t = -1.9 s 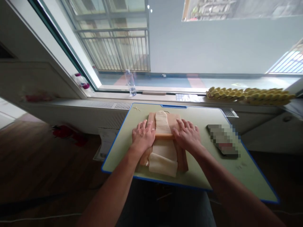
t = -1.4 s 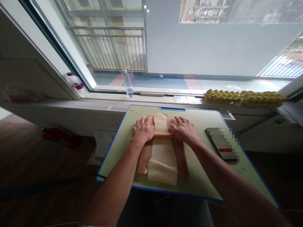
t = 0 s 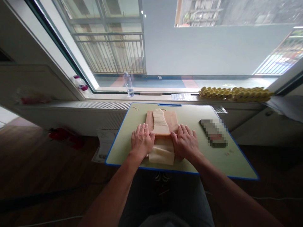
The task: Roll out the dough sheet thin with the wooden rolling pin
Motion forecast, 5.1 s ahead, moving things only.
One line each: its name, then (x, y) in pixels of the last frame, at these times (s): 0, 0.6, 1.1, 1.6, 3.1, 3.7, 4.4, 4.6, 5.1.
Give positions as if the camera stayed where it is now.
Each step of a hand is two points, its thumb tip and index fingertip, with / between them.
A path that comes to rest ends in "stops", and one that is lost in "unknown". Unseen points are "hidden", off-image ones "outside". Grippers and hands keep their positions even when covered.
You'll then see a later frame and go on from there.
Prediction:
wooden rolling pin: (163, 136) (162, 128) (160, 126) (160, 126) (163, 138) (162, 131) (161, 124) (161, 124) (161, 129)
left hand: (152, 132)/(148, 124) (154, 118)/(150, 113) (152, 111)/(147, 107) (153, 112)/(149, 110) (152, 132)/(148, 124) (153, 123)/(150, 115) (154, 111)/(150, 108) (155, 110)/(152, 109) (156, 115)/(153, 116)
right hand: (173, 132)/(178, 126) (170, 119)/(174, 112) (169, 113)/(172, 111) (167, 114)/(172, 110) (173, 135)/(177, 127) (170, 123)/(174, 117) (168, 113)/(171, 108) (167, 112)/(170, 108) (168, 117)/(170, 115)

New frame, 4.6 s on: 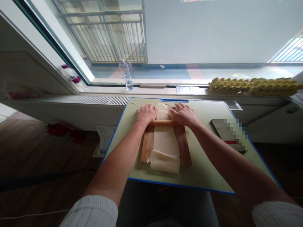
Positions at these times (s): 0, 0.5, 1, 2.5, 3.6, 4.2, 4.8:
wooden rolling pin: (163, 123) (164, 130) (166, 140) (164, 127) (166, 138) (164, 127) (167, 141)
left hand: (157, 108)/(153, 105) (158, 114)/(155, 115) (155, 129)/(153, 123) (157, 110)/(153, 106) (158, 127)/(153, 118) (159, 111)/(154, 106) (159, 134)/(154, 123)
right hand: (172, 109)/(175, 104) (172, 116)/(174, 113) (178, 132)/(181, 121) (169, 114)/(174, 107) (173, 132)/(180, 123) (169, 115)/(176, 108) (176, 139)/(182, 128)

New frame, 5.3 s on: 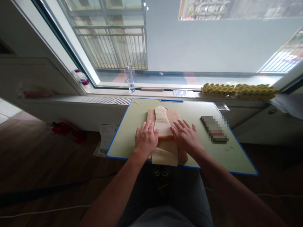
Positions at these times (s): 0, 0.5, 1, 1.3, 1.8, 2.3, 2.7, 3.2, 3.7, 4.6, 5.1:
wooden rolling pin: (166, 137) (164, 132) (164, 127) (164, 129) (164, 135) (165, 131) (162, 126) (164, 131) (165, 136) (162, 122) (162, 124)
left hand: (157, 130)/(154, 123) (157, 122)/(154, 115) (155, 111)/(153, 109) (156, 114)/(153, 112) (155, 125)/(153, 119) (155, 121)/(153, 117) (155, 113)/(152, 112) (156, 120)/(152, 114) (155, 130)/(151, 122) (155, 107)/(152, 106) (157, 112)/(153, 110)
right hand: (172, 128)/(173, 123) (169, 122)/(172, 114) (170, 110)/(173, 107) (169, 115)/(172, 111) (170, 127)/(176, 120) (170, 123)/(176, 117) (167, 114)/(172, 110) (172, 124)/(177, 116) (172, 133)/(178, 126) (168, 107)/(173, 105) unknown

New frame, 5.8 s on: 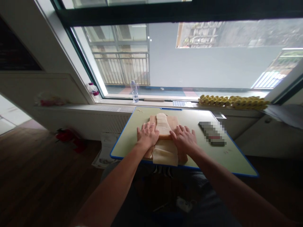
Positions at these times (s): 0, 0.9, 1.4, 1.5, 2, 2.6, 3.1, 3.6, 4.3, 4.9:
wooden rolling pin: (165, 137) (165, 132) (164, 127) (164, 128) (164, 130) (166, 140) (164, 142) (163, 142) (163, 133) (163, 134)
left hand: (158, 129)/(155, 124) (159, 121)/(156, 119) (158, 113)/(155, 112) (158, 113)/(155, 112) (159, 118)/(155, 116) (158, 133)/(154, 127) (154, 131)/(150, 125) (154, 134)/(155, 126) (152, 118)/(151, 116) (154, 120)/(153, 118)

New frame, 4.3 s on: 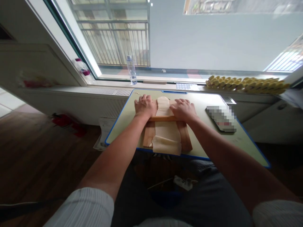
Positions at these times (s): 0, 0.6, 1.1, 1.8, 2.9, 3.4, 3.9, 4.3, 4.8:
wooden rolling pin: (164, 119) (165, 120) (165, 127) (164, 117) (164, 116) (164, 122) (164, 119) (164, 115) (165, 112)
left hand: (152, 101)/(151, 99) (154, 104)/(153, 102) (155, 116)/(153, 111) (155, 103)/(153, 101) (156, 102)/(153, 100) (156, 114)/(153, 108) (156, 109)/(154, 103) (156, 102)/(154, 99) (156, 95)/(154, 94)
right hand: (172, 106)/(175, 101) (176, 106)/(177, 101) (174, 119)/(180, 112) (171, 102)/(175, 101) (169, 101)/(177, 99) (172, 115)/(178, 108) (170, 110)/(175, 106) (169, 101)/(175, 99) (170, 95)/(176, 96)

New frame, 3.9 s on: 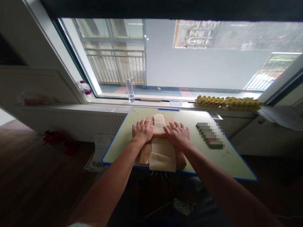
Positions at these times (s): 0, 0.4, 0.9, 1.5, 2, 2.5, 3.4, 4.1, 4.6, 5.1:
wooden rolling pin: (160, 136) (160, 131) (161, 128) (161, 131) (161, 143) (160, 137) (160, 128) (161, 126) (160, 129) (159, 135)
left hand: (152, 126)/(150, 121) (152, 119)/(151, 117) (152, 113)/(150, 112) (154, 118)/(151, 116) (152, 138)/(148, 130) (153, 128)/(149, 122) (153, 115)/(151, 115) (153, 111)/(151, 112) (153, 116)/(151, 116) (153, 128)/(150, 123)
right hand: (165, 127)/(169, 123) (164, 119)/(169, 117) (164, 113)/(170, 113) (164, 119)/(171, 117) (168, 144)/(174, 134) (165, 131)/(171, 125) (164, 116)/(169, 115) (165, 111)/(170, 112) unknown

